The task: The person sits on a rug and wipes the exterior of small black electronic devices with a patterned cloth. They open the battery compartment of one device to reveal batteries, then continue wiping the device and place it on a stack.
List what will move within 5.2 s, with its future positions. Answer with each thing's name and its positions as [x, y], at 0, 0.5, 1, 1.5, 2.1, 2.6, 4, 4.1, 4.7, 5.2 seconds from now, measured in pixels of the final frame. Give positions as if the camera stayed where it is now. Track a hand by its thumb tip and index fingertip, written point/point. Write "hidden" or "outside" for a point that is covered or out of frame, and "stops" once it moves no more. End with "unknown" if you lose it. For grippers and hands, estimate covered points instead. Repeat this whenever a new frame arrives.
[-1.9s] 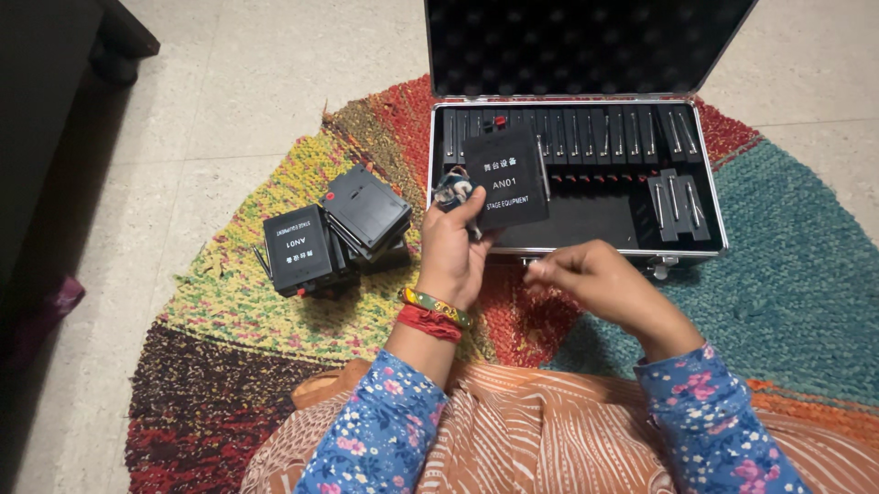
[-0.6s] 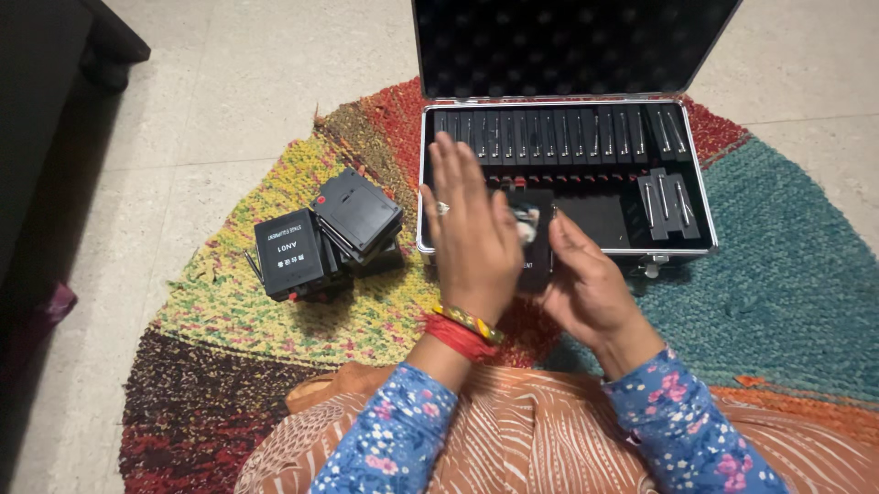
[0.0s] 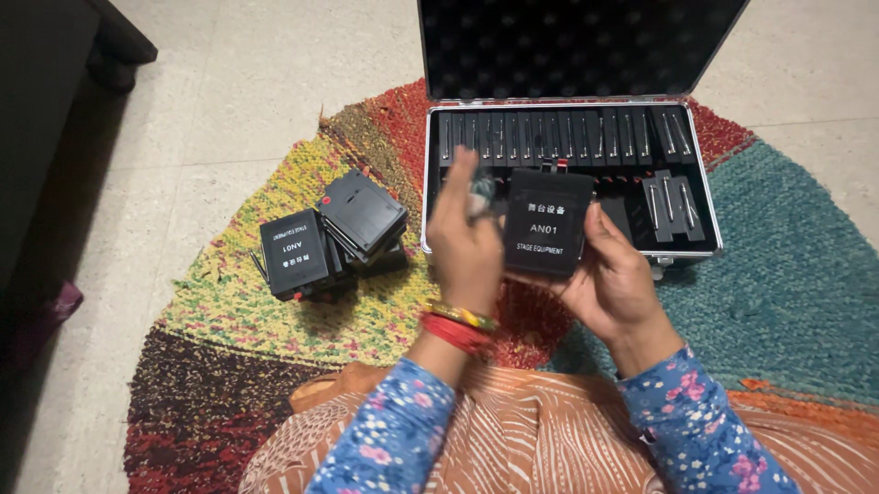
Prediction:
black AN01 device: [548, 224] [570, 211] [571, 227] [560, 229] [600, 217] [602, 217] [548, 188] [550, 196] [586, 214] [565, 227]
patterned cloth: [479, 196] [554, 225] [531, 202] [515, 200] [541, 212] [550, 204] [603, 174] [560, 159] [517, 297] [508, 328]
black battery cover: hidden hidden hidden hidden hidden hidden hidden hidden [565, 202] [546, 219]
left hand: [475, 199]/[461, 139] [555, 235]/[543, 167] [541, 206]/[562, 198] [546, 214]/[505, 153] [596, 243]/[533, 168] [624, 259]/[555, 179] [608, 265]/[597, 191] [583, 239]/[558, 168] [541, 225]/[515, 275] [516, 230]/[497, 223]
right hand: [598, 207]/[546, 193] [586, 213]/[555, 191] [608, 202]/[587, 186] [606, 212]/[520, 200] [682, 193]/[585, 172] [666, 192]/[581, 174] [617, 199]/[573, 180] [592, 210]/[553, 180] [649, 198]/[595, 196] [624, 204]/[579, 206]

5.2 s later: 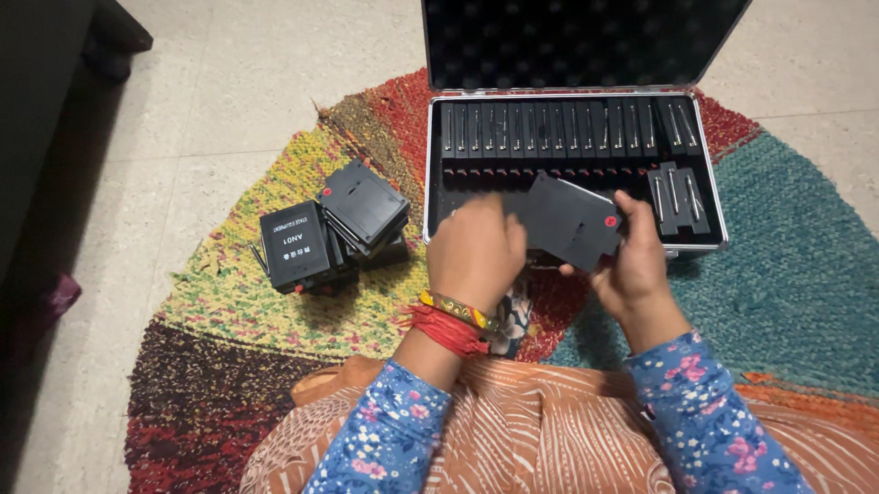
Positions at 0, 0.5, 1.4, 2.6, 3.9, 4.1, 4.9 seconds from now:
black battery cover: [552, 213] [543, 224] [531, 218] hidden hidden hidden hidden
green battery: hidden hidden [564, 223] [578, 224] hidden hidden [536, 220]
left hand: [522, 223]/[502, 216] [555, 245]/[510, 177] [540, 231]/[532, 166] [526, 223]/[521, 207] [571, 239]/[560, 203] [571, 238]/[558, 204] [521, 193]/[515, 191]
right hand: [631, 197]/[586, 200] [597, 205]/[565, 214] [606, 198]/[576, 213] [629, 189]/[589, 202] [600, 199]/[565, 214] [598, 200]/[563, 217] [613, 194]/[575, 208]

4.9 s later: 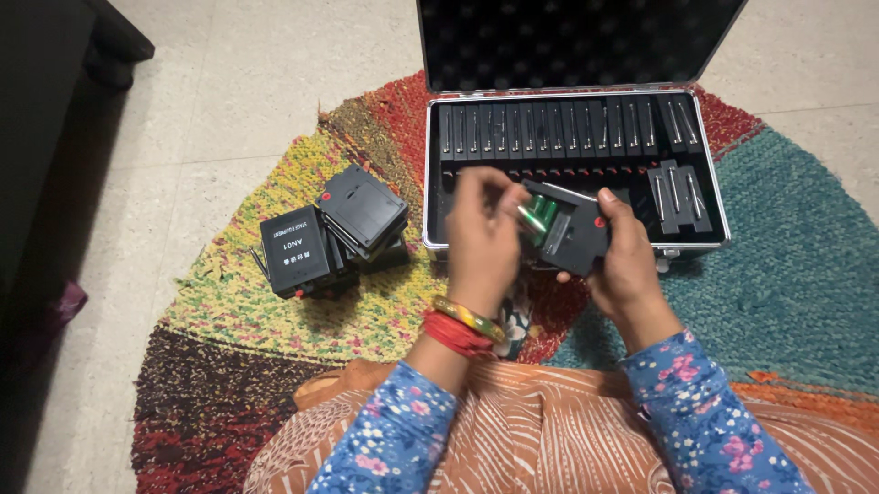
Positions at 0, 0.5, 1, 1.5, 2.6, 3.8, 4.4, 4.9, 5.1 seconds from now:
black AN01 device: [566, 228] [600, 205] [581, 216] [582, 231] [583, 230] [585, 216] [586, 221] [578, 226] [584, 217]
green battery: [532, 220] [533, 259] [535, 299] stops
green battery: [547, 215] [588, 199] [568, 210] [558, 237] hidden [561, 217] stops
left hand: [518, 192]/[512, 190] [542, 290]/[545, 286] [521, 228]/[514, 221] [546, 247]/[561, 206] [564, 254]/[571, 210] [552, 235]/[553, 206] [560, 232]/[548, 200] [549, 221]/[532, 205] [552, 217]/[533, 210]
right hand: [611, 192]/[573, 206] [658, 178]/[617, 184] [635, 183]/[597, 196] [609, 187]/[584, 201] [587, 203]/[590, 222] [621, 187]/[609, 195] [610, 194]/[603, 199] [595, 199]/[588, 204] [615, 190]/[607, 195]

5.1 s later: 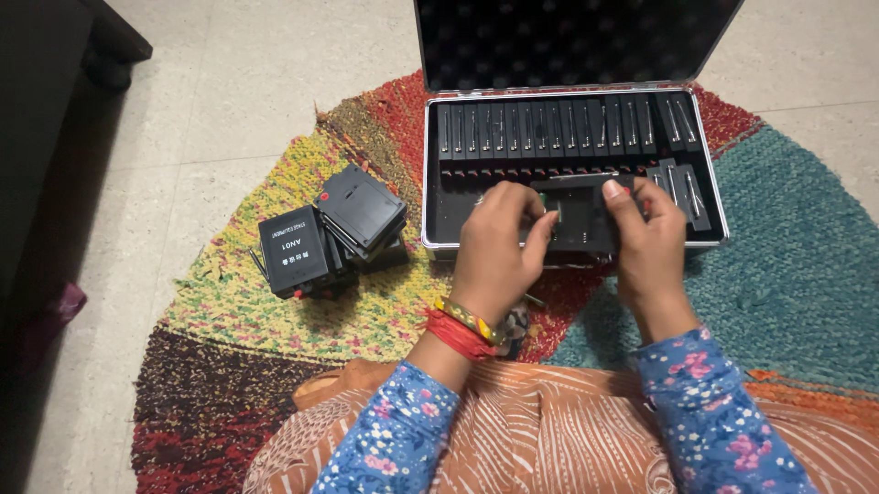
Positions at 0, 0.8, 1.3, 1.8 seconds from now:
green battery: [555, 213] [549, 222] [550, 240] hidden
left hand: [549, 216]/[530, 209] [546, 238]/[549, 187] [548, 250]/[549, 187] [546, 247]/[555, 228]

